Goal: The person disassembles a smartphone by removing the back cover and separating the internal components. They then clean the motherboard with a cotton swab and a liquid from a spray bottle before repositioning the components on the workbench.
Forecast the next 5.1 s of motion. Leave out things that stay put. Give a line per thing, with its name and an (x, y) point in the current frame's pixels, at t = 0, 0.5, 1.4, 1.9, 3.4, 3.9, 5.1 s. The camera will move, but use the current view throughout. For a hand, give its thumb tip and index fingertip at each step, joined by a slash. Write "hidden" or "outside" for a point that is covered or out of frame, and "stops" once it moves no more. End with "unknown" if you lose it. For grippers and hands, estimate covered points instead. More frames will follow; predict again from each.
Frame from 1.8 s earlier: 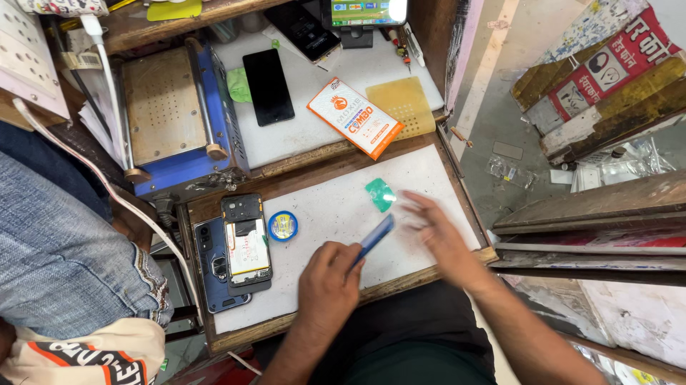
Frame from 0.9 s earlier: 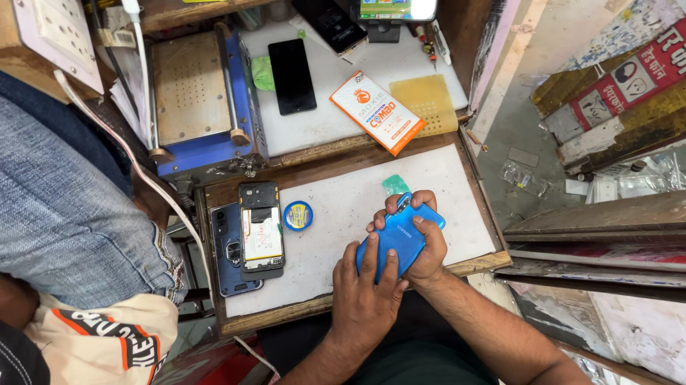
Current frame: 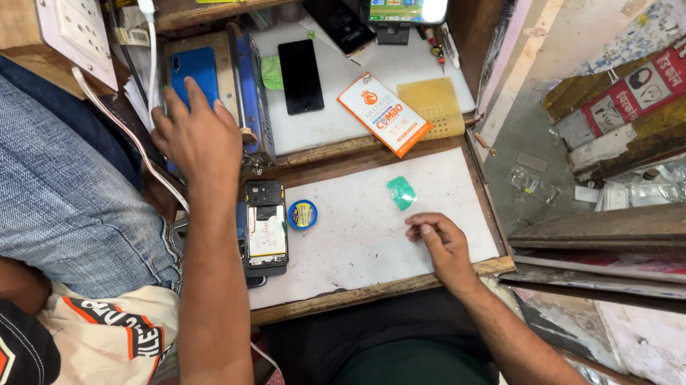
opened smartphone with exposed battery: (266, 227) (266, 227) (266, 227) (266, 227) (335, 244) (332, 214) (347, 211)
black phone inner frame: (265, 195) (265, 195) (265, 195) (265, 195) (350, 221) (357, 223) (366, 224)
left hand: (222, 109)/(194, 85) (291, 243)/(257, 209) (294, 239)/(264, 208) (315, 199)/(322, 181) (322, 263)/(312, 226) (317, 209)/(287, 184) (355, 208)/(317, 178)
right hand: (423, 227)/(413, 221) (418, 236)/(410, 234) (409, 213)/(404, 195) (401, 222)/(395, 216) (362, 235)/(358, 200) (372, 233)/(370, 219) (390, 238)/(375, 218)

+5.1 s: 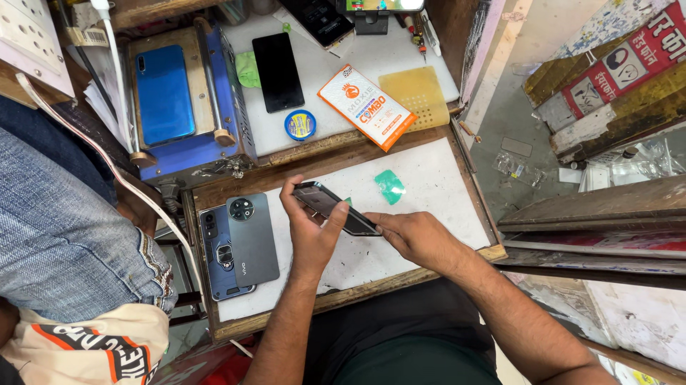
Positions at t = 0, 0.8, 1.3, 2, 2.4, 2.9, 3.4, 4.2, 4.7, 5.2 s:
opened smartphone with exposed battery: (336, 210) (355, 211) (359, 212) (343, 226) (345, 223) (319, 216) (335, 214) (342, 202) (340, 203) (336, 211)
black phone inner frame: (356, 221) (360, 222) (361, 224) (367, 228) (369, 226) (347, 225) (351, 221) (341, 199) (340, 200) (338, 206)
left hand: (343, 206)/(303, 177) (371, 222)/(334, 181) (384, 222)/(342, 184) (353, 234)/(378, 210) (356, 237)/(357, 212) (313, 212)/(282, 192) (347, 220)/(313, 193) (359, 225)/(355, 183) (350, 230)/(354, 186) (349, 229)/(317, 188)
right hand: (381, 234)/(365, 215) (380, 215)/(369, 195) (382, 208)/(372, 192) (386, 235)/(377, 219) (388, 227)/(384, 214) (374, 234)/(360, 220) (365, 223)/(350, 207) (364, 203)/(358, 191) (364, 206)/(356, 196) (361, 209)/(355, 200)

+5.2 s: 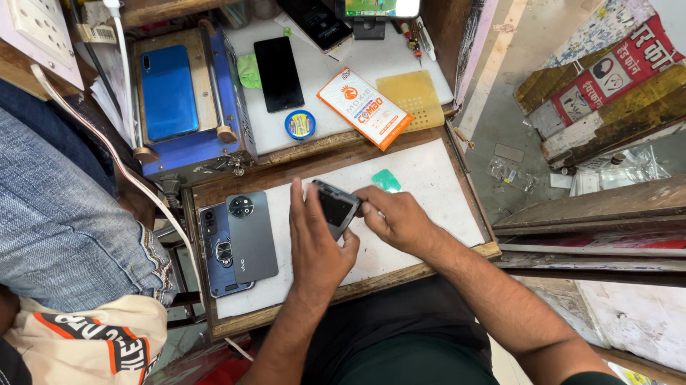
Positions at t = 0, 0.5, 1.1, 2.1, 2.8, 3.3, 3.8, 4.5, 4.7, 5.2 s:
opened smartphone with exposed battery: (334, 210) (337, 214) (340, 215) (341, 204) (334, 213) (320, 224) (326, 227) (337, 228) stops
black phone inner frame: (337, 204) (339, 210) (343, 211) (343, 189) (338, 189) (321, 212) (328, 221) (342, 225) stops
left hand: (347, 227)/(316, 185) (343, 233)/(311, 191) (341, 230)/(317, 193) (331, 229)/(331, 206) (325, 264)/(322, 223) (330, 249)/(289, 205) (350, 244)/(296, 195) (339, 253)/(318, 200) (334, 253)/(324, 199) (329, 254)/(333, 205)
right hand: (359, 207)/(353, 198) (365, 214)/(350, 199) (371, 213)/(356, 200) (339, 244)/(348, 168) (329, 237)/(350, 163) (347, 217)/(333, 189) (355, 242)/(334, 206) (372, 233)/(354, 224) (372, 236)/(356, 226) (373, 240)/(355, 230)

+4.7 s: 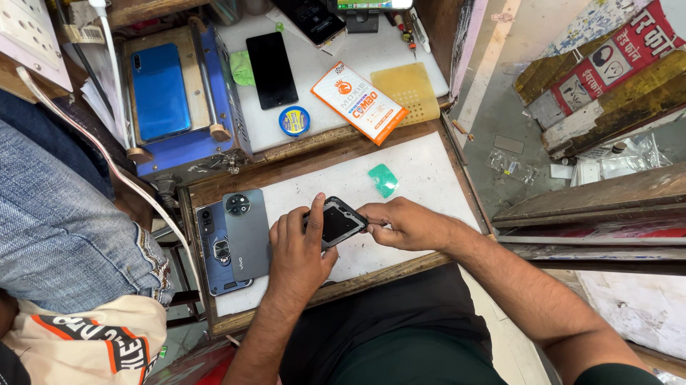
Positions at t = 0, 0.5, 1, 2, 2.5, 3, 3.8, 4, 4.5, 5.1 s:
opened smartphone with exposed battery: (333, 222) (333, 226) (335, 216) (351, 203) (351, 201) (351, 200) (351, 197) (355, 199) (343, 194) (261, 214)
black phone inner frame: (339, 219) (340, 223) (340, 212) (356, 193) (355, 192) (357, 191) (356, 188) (360, 191) (346, 184) (306, 200)
left hand: (333, 249)/(321, 196) (328, 251)/(330, 202) (331, 243)/(320, 185) (361, 231)/(357, 191) (358, 230)/(356, 190) (361, 232)/(366, 198) (364, 222)/(364, 192) (366, 229)/(372, 199) (341, 220)/(334, 191) (240, 214)/(245, 194)
right hand: (370, 232)/(354, 222) (372, 236)/(353, 226) (367, 215)/(344, 191) (368, 161)/(352, 172) (365, 162)/(349, 170) (367, 163)/(346, 163) (377, 155)/(346, 162) (377, 153)/(347, 159) (372, 153)/(338, 159) (334, 183)/(325, 169)

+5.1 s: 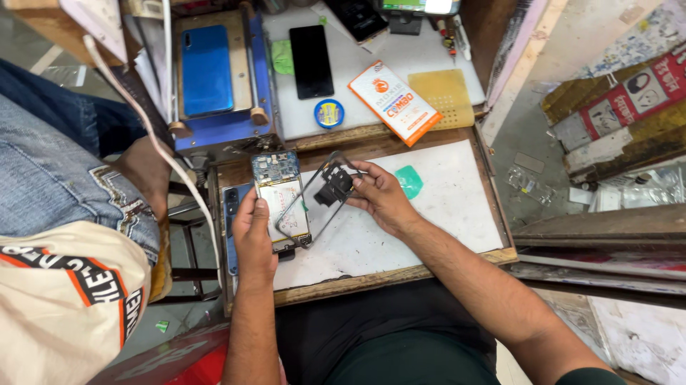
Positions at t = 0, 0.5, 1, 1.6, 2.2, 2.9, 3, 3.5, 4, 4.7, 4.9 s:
opened smartphone with exposed battery: (282, 201) (287, 222) (295, 225) (284, 226) (291, 225) (275, 231) (277, 229) (261, 226) (294, 220) (285, 224) (286, 225)
black phone inner frame: (326, 192) (308, 201) (298, 203) (284, 205) (290, 202) (275, 210) (276, 210) (257, 206) (289, 202) (281, 206) (283, 205)
left hand: (263, 198)/(269, 180) (268, 215)/(266, 190) (279, 219)/(278, 197) (261, 215)/(270, 193) (270, 221)/(268, 196) (259, 230)/(248, 207) (264, 230)/(251, 206) (251, 228)/(235, 207) (298, 224)/(283, 200) (279, 227)/(258, 195) (277, 226)/(259, 197)
right hand: (355, 179)/(347, 165) (341, 184)/(334, 166) (330, 171)/(321, 160) (328, 177)/(323, 166) (321, 191)/(318, 194) (300, 198)/(299, 203) (303, 197)/(302, 201) (306, 199)/(303, 204) (294, 201)/(290, 167) (296, 208)/(275, 189) (293, 208)/(275, 183)

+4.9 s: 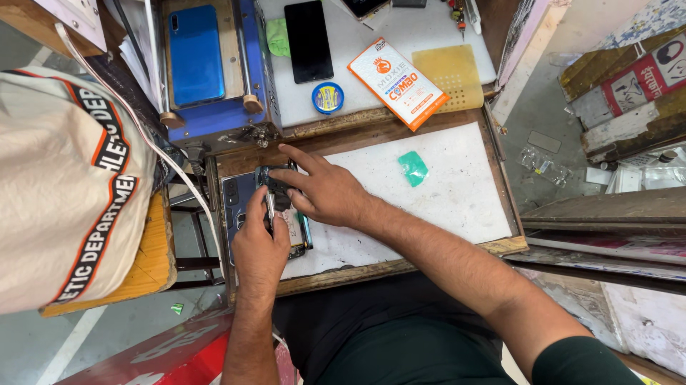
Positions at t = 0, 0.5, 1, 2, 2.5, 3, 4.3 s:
opened smartphone with exposed battery: (287, 214) (271, 200) (246, 209) (353, 195) (360, 198) (362, 199) (355, 196)
black phone inner frame: (284, 194) (288, 200) (282, 200) (291, 207) (284, 195) (276, 187) (280, 174)
grey Vivo back cover: (264, 182) (264, 182) (264, 182) (280, 190) (280, 195) (281, 197) hidden
left hand: (279, 215)/(260, 186) (280, 213)/(264, 184) (249, 220)/(228, 194) (307, 221)/(276, 189) (317, 217)/(284, 184) (306, 212)/(276, 168) (311, 195)/(290, 166)
right hand: (295, 197)/(275, 172) (284, 202)/(286, 187) (299, 185)/(292, 163) (368, 187)/(364, 163) (377, 197)/(382, 156) (381, 199)/(385, 156) (409, 182)/(406, 163)

